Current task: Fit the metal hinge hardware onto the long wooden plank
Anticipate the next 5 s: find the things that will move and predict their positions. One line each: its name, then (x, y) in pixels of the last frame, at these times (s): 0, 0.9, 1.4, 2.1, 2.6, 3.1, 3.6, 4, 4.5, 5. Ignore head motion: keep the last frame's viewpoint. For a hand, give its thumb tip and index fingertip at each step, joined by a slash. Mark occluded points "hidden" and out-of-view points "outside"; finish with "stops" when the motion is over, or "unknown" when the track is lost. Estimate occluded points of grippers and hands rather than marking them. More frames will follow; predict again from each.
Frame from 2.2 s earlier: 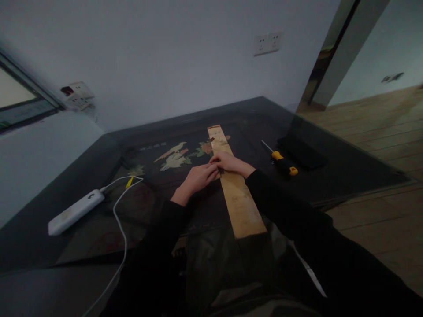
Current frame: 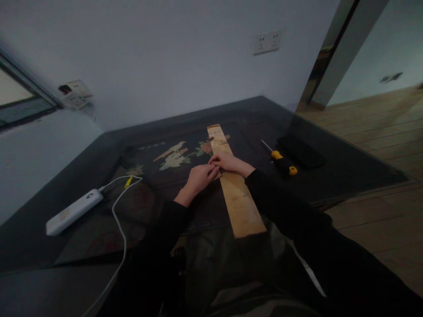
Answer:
small metal hinge piece: hidden (217, 168) (214, 162) (210, 157) (207, 161) (162, 163) (164, 165) hidden hidden hidden
left hand: (217, 168)/(214, 176) (216, 167)/(215, 175) (212, 163)/(210, 172) (208, 162)/(211, 159) (210, 163)/(209, 162) (163, 164)/(163, 161) (164, 165)/(165, 164) (168, 164)/(166, 162) (167, 160)/(169, 163) (189, 157)/(189, 153)
right hand: (212, 165)/(208, 167) (213, 162)/(209, 166) (214, 157)/(211, 159) (205, 153)/(207, 154) (204, 156)/(206, 159) (206, 153)/(208, 159) (206, 155)/(208, 161) (209, 154)/(210, 159) (221, 165)/(219, 162) (224, 168)/(221, 166)

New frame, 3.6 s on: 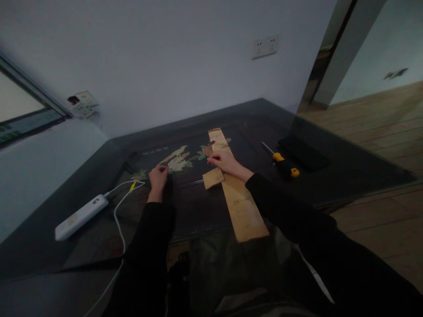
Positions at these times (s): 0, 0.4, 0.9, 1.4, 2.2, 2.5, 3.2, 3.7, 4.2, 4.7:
small square wooden block: (213, 178) (213, 178) (213, 178) (213, 178) (159, 167) (155, 174) hidden hidden hidden hidden
left hand: (167, 169)/(168, 169) (171, 168)/(169, 166) (169, 164)/(172, 168) (191, 161)/(191, 158) (164, 169)/(154, 163) (161, 174)/(151, 171) (167, 171)/(169, 168) (170, 178)/(169, 173) (171, 175)/(168, 175) (173, 174)/(170, 176)
right hand: (207, 159)/(209, 164) (210, 157)/(211, 162) (222, 168)/(220, 165) (225, 171)/(223, 169) (223, 168)/(220, 165) (223, 165)/(218, 164) stops

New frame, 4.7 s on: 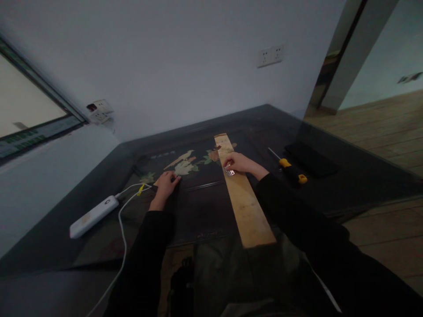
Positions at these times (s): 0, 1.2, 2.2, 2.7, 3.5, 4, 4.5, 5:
long wooden plank: (241, 188) (241, 188) (241, 188) (241, 188) (241, 188) (241, 188) (239, 188) (222, 186)
small square wooden block: hidden (166, 180) (173, 200) stops
flat metal hinge plate: (230, 171) (218, 169) (215, 167) (211, 169) (168, 178) stops
left hand: (179, 177)/(176, 179) (170, 179)/(165, 172) (216, 169)/(217, 165) (214, 170)/(213, 168) (162, 172)/(163, 172) (204, 173)/(208, 171) (253, 186)/(251, 177) (234, 182)/(234, 179)
right hand: (227, 169)/(223, 168) (221, 168)/(214, 164) (213, 171)/(212, 166) (213, 165)/(215, 166) (217, 162)/(218, 166) (226, 153)/(224, 158) (283, 170)/(280, 163) (284, 173)/(280, 166)

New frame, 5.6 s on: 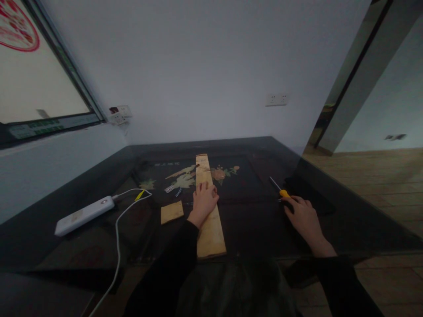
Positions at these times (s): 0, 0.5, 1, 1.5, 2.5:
long wooden plank: (208, 201) (203, 194) (200, 195) stops
yellow and black screwdriver: (286, 195) (285, 197) (234, 188) (204, 171) (181, 172)
left hand: (215, 196)/(216, 194) (210, 190)/(211, 188) (208, 191)/(209, 189) (210, 175)/(210, 172) (185, 176)/(180, 172)
right hand: (287, 205)/(283, 199) (289, 205)/(282, 198) (242, 199)/(234, 193) (206, 185)/(206, 169) (215, 192)/(211, 188)

